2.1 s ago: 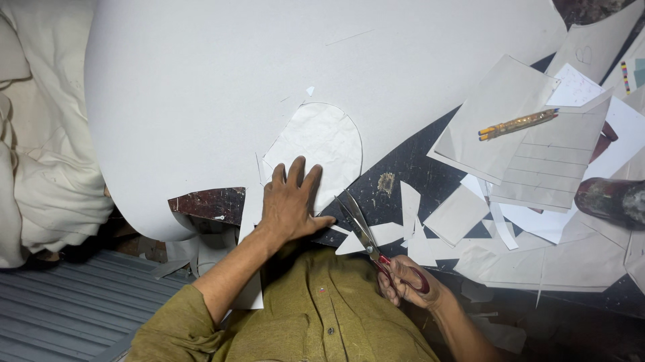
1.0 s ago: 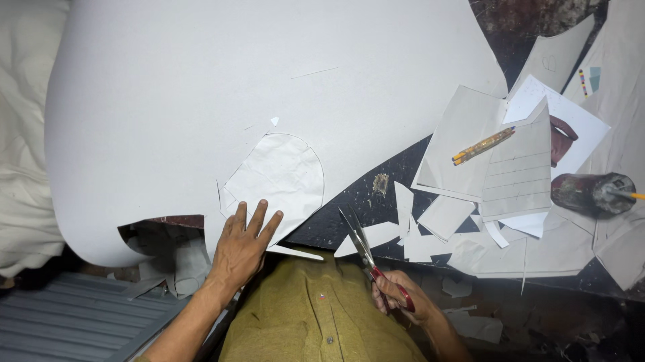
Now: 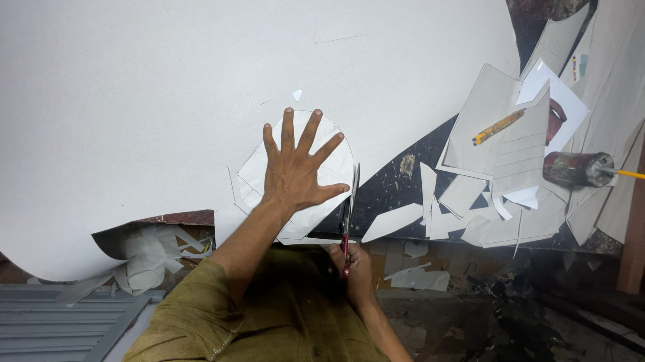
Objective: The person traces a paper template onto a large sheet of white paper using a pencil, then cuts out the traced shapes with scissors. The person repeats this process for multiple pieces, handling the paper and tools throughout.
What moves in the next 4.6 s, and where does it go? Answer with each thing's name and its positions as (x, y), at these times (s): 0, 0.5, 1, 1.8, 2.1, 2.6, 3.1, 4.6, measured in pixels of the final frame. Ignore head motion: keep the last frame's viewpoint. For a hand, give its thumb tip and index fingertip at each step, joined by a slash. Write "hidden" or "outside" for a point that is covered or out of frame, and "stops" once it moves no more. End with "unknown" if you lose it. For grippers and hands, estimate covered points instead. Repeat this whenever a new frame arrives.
red-handled scissors: (348, 229) (348, 227) (354, 221) (358, 205) (360, 203) (360, 183) (371, 180) (374, 125)
left hand: (348, 190)/(341, 138) (347, 192)/(339, 138) (347, 190)/(339, 139) (346, 187)/(338, 138) (345, 186)/(336, 137) (344, 185)/(333, 133) (337, 177)/(328, 131) (336, 172)/(320, 124)
right hand: (333, 246)/(330, 260) (334, 243)/(334, 262) (343, 235)/(344, 257) (357, 221)/(357, 243) (356, 221)/(361, 241) (361, 198)/(365, 221) (369, 200)/(385, 216) (385, 147)/(402, 148)

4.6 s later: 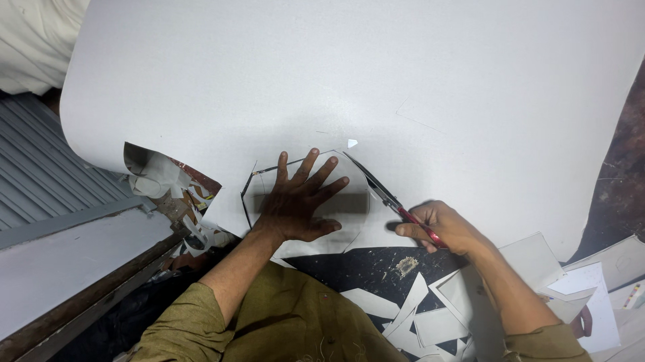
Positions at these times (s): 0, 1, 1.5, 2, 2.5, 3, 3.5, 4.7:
red-handled scissors: (396, 206) (395, 203) (394, 286) (395, 294) (412, 296) (472, 263) (384, 320) (415, 319)
rounded white paper template with matching cutout: (312, 201) (312, 201) (327, 253) (333, 236) (369, 260) (394, 243) (402, 181) (396, 228)
left hand: (340, 233)/(346, 182) (338, 226)/(342, 175) (340, 220)/(350, 142) (338, 174)/(336, 154) (366, 167)/(365, 123) (361, 190)/(364, 150) (356, 167)/(361, 134) (351, 234)/(346, 199)
right hand: (397, 232)/(414, 241) (397, 234)/(412, 239) (377, 301)/(372, 314) (374, 309)/(371, 315) (377, 314)/(375, 302) (410, 263)/(420, 266) (380, 348)/(358, 341) (400, 356)/(374, 326)

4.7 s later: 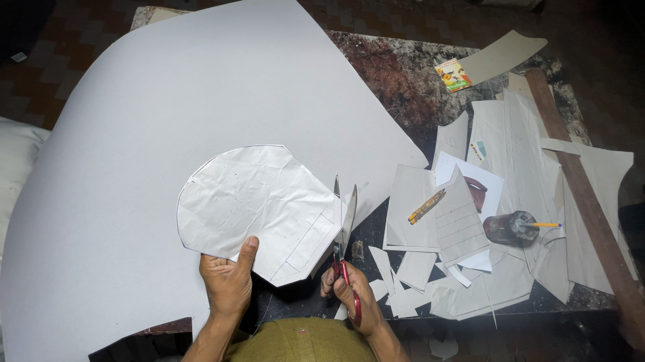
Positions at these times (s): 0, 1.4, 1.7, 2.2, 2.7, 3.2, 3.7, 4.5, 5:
red-handled scissors: (340, 255) (353, 278) (349, 279) (350, 278) (350, 273) (373, 268) (369, 280) stops
rounded white paper template with matching cutout: (258, 211) (264, 215) (264, 215) (266, 217) (271, 220) (261, 221) (276, 225) (287, 195) (257, 132)
left hand: (255, 240)/(240, 227) (243, 234)/(219, 202) (245, 234)/(218, 200) (244, 237)/(219, 201) (248, 240)/(224, 203) (191, 219)/(166, 204) (268, 206)/(246, 175) (264, 175)/(266, 167) (243, 184)/(231, 161)
right hand: (341, 279)/(332, 287) (348, 309)/(349, 309) (340, 309)/(344, 308) (341, 309)/(343, 308) (335, 301)/(344, 309) (359, 284)/(359, 298) (356, 299)/(359, 311) unknown

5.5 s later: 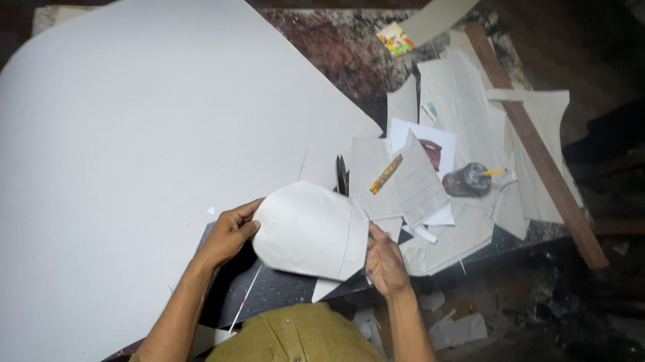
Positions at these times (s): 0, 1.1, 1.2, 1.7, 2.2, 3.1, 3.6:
rounded white paper template with matching cutout: (310, 231) (632, 230) outside (642, 208) (608, 204) (499, 135) (463, 122)
left hand: (260, 223)/(266, 199) (307, 235)/(305, 223) (301, 237)/(299, 226) unknown
right hand: (378, 239)/(363, 223) (580, 267)/(585, 259) (605, 264)/(614, 257) (586, 243)/(591, 237) (561, 243)/(565, 237) (495, 185)/(494, 173) (393, 195)/(403, 184)

